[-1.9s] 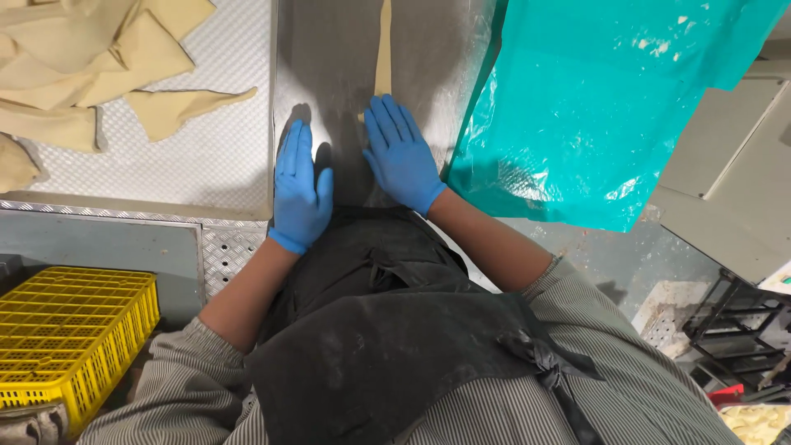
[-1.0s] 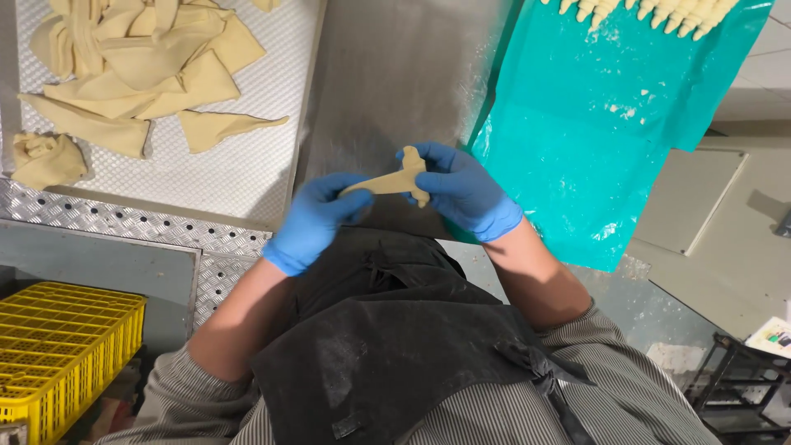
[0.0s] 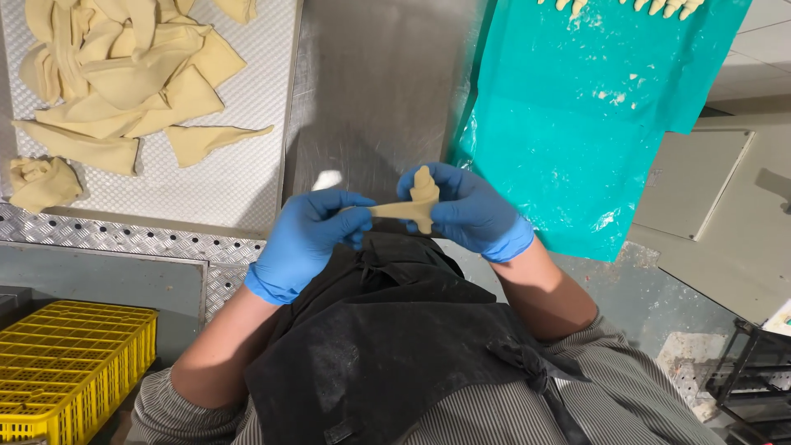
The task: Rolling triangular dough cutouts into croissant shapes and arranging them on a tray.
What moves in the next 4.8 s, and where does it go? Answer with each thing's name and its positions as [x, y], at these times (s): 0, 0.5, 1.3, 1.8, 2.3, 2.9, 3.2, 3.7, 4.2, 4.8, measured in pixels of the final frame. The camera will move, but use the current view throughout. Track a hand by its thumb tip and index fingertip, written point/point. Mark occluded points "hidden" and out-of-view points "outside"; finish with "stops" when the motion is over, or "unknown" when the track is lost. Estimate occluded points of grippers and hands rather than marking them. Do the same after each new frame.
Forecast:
triangular croissant dough piece: [420, 205] [432, 204] [428, 197] [419, 199] [438, 206] [626, 1] hidden hidden hidden hidden
triangular croissant dough piece: [204, 141] [204, 141] [204, 141] [204, 141] [204, 141] [204, 141] [204, 141] [182, 157] [260, 150] [371, 177]
left hand: [358, 213]/[368, 213] [357, 211]/[369, 196] [372, 203]/[377, 192] [389, 207]/[396, 197] [397, 204]/[394, 175] [351, 193]/[353, 176] [269, 167]/[269, 157] [168, 161]/[140, 156] [251, 166]/[238, 156] [325, 190]/[316, 171]
right hand: [436, 212]/[410, 179] [445, 205]/[420, 174] [439, 200]/[416, 170] [432, 207]/[410, 177] [458, 201]/[437, 175] [623, 4]/outside outside [530, 88]/[544, 64] [395, 156]/[383, 150] [377, 166]/[369, 158]

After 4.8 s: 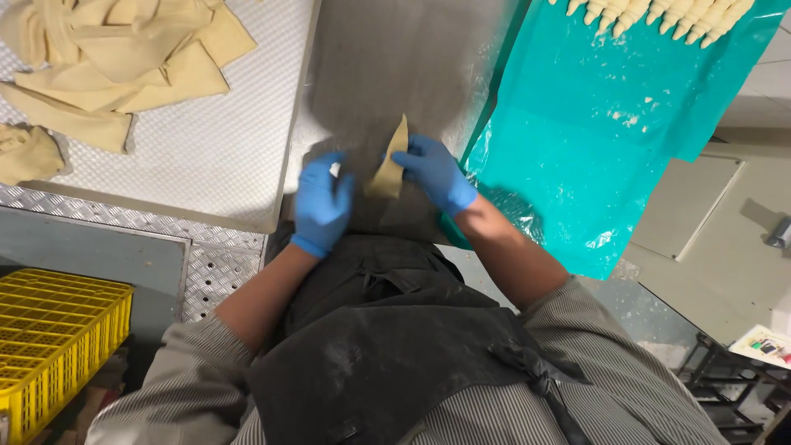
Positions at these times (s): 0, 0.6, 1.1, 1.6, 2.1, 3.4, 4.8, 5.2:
triangular croissant dough piece: [391, 167] [392, 138] [396, 116] [392, 141] [390, 145] [400, 130] [425, 184] [441, 197]
left hand: [344, 177]/[336, 157] [401, 229]/[405, 181] [403, 229]/[408, 181] [370, 197]/[373, 179] [373, 191]/[375, 179] [341, 195]/[333, 150] [374, 194]/[381, 179] [378, 203]/[389, 187]
right hand: [398, 157]/[389, 149] [394, 111]/[388, 109] [408, 32]/[410, 38] [392, 202]/[393, 187] [397, 200]/[391, 183] [370, 194]/[380, 154] [445, 185]/[423, 155] [453, 201]/[429, 166]

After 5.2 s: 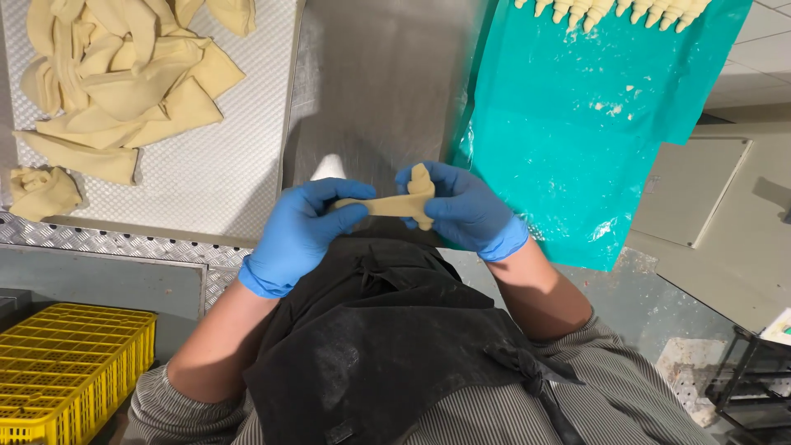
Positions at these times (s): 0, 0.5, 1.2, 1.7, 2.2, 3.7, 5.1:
triangular croissant dough piece: [413, 201] [429, 202] [432, 199] [421, 202] [439, 188] hidden hidden
triangular croissant dough piece: [188, 106] [188, 106] [188, 106] [188, 106] [188, 106] [188, 106] [358, 176]
left hand: [358, 212]/[368, 196] [351, 208]/[360, 189] [367, 202]/[374, 188] [385, 204]/[390, 192] [399, 196]/[412, 182] [308, 126]/[284, 109] [373, 204]/[356, 168]
right hand: [431, 205]/[407, 174] [440, 209]/[415, 178] [440, 206]/[416, 175] [431, 209]/[409, 178] [454, 197]/[433, 165] [535, 92]/[550, 69] [386, 198]/[371, 185]

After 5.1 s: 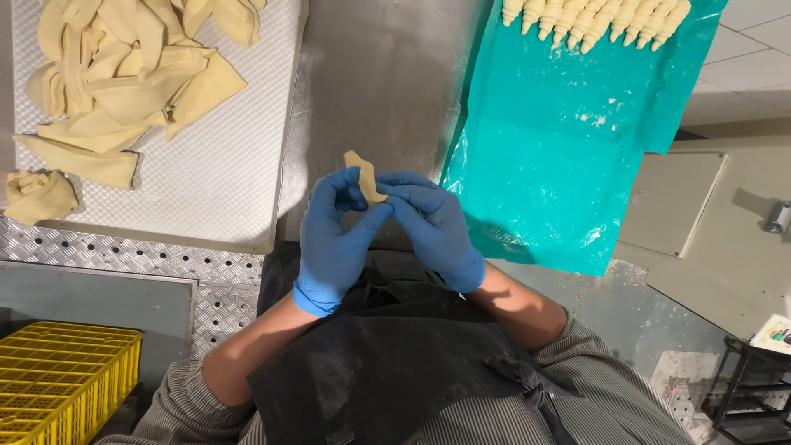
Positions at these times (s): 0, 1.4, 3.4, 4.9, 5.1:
triangular croissant dough piece: [366, 179] [404, 170] [391, 160] [393, 156] [389, 165]
left hand: [380, 207]/[363, 172] [328, 172]/[368, 196] [401, 259]/[412, 214] [376, 223]/[386, 194] [370, 205]/[366, 169]
right hand: [391, 201]/[377, 189] [413, 192]/[411, 176] unknown

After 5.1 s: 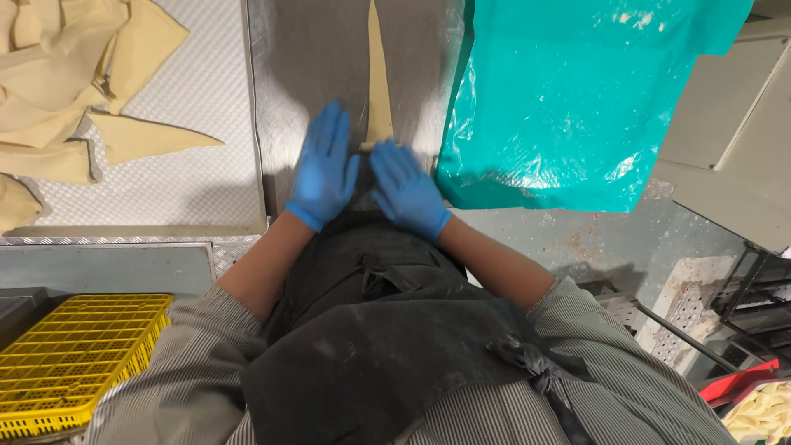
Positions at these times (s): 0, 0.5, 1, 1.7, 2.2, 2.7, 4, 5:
triangular croissant dough piece: [379, 109] [379, 84] [370, 140] [418, 174] [432, 184] [455, 182] [566, 173] [610, 151]
left hand: [360, 160]/[350, 118] [318, 176]/[292, 135] [339, 155]/[321, 124] [362, 184]/[369, 167] [388, 189]/[398, 174] [395, 179]/[404, 164] [542, 160]/[546, 153] [510, 120]/[509, 117]
right hand: [377, 188]/[379, 146] [371, 163]/[368, 119] [381, 131]/[361, 116] [438, 174]/[415, 141] [449, 193]/[421, 153] [471, 192]/[442, 154] [574, 191]/[570, 152] [631, 161]/[610, 137]

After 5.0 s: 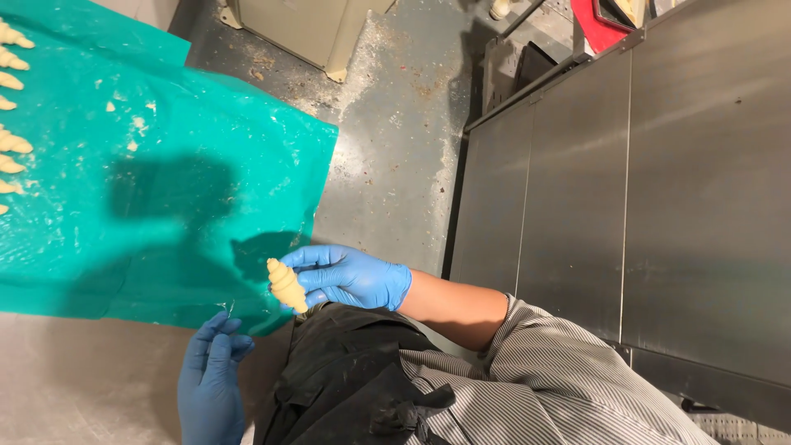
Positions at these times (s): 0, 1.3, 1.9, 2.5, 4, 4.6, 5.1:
triangular croissant dough piece: [287, 286] [188, 80] hidden hidden hidden hidden hidden
triangular croissant dough piece: outside outside outside outside [238, 420] [206, 404] [174, 407]
left hand: [219, 339]/[222, 316] outside/[178, 423] outside outside outside [300, 390]/[253, 382] [297, 390]/[240, 388]
right hand: [307, 270]/[277, 265] [186, 83]/[169, 59] [60, 72]/[51, 30] [191, 334]/[165, 324] [206, 425]/[200, 409] [189, 416]/[186, 400] [118, 425]/[123, 410]

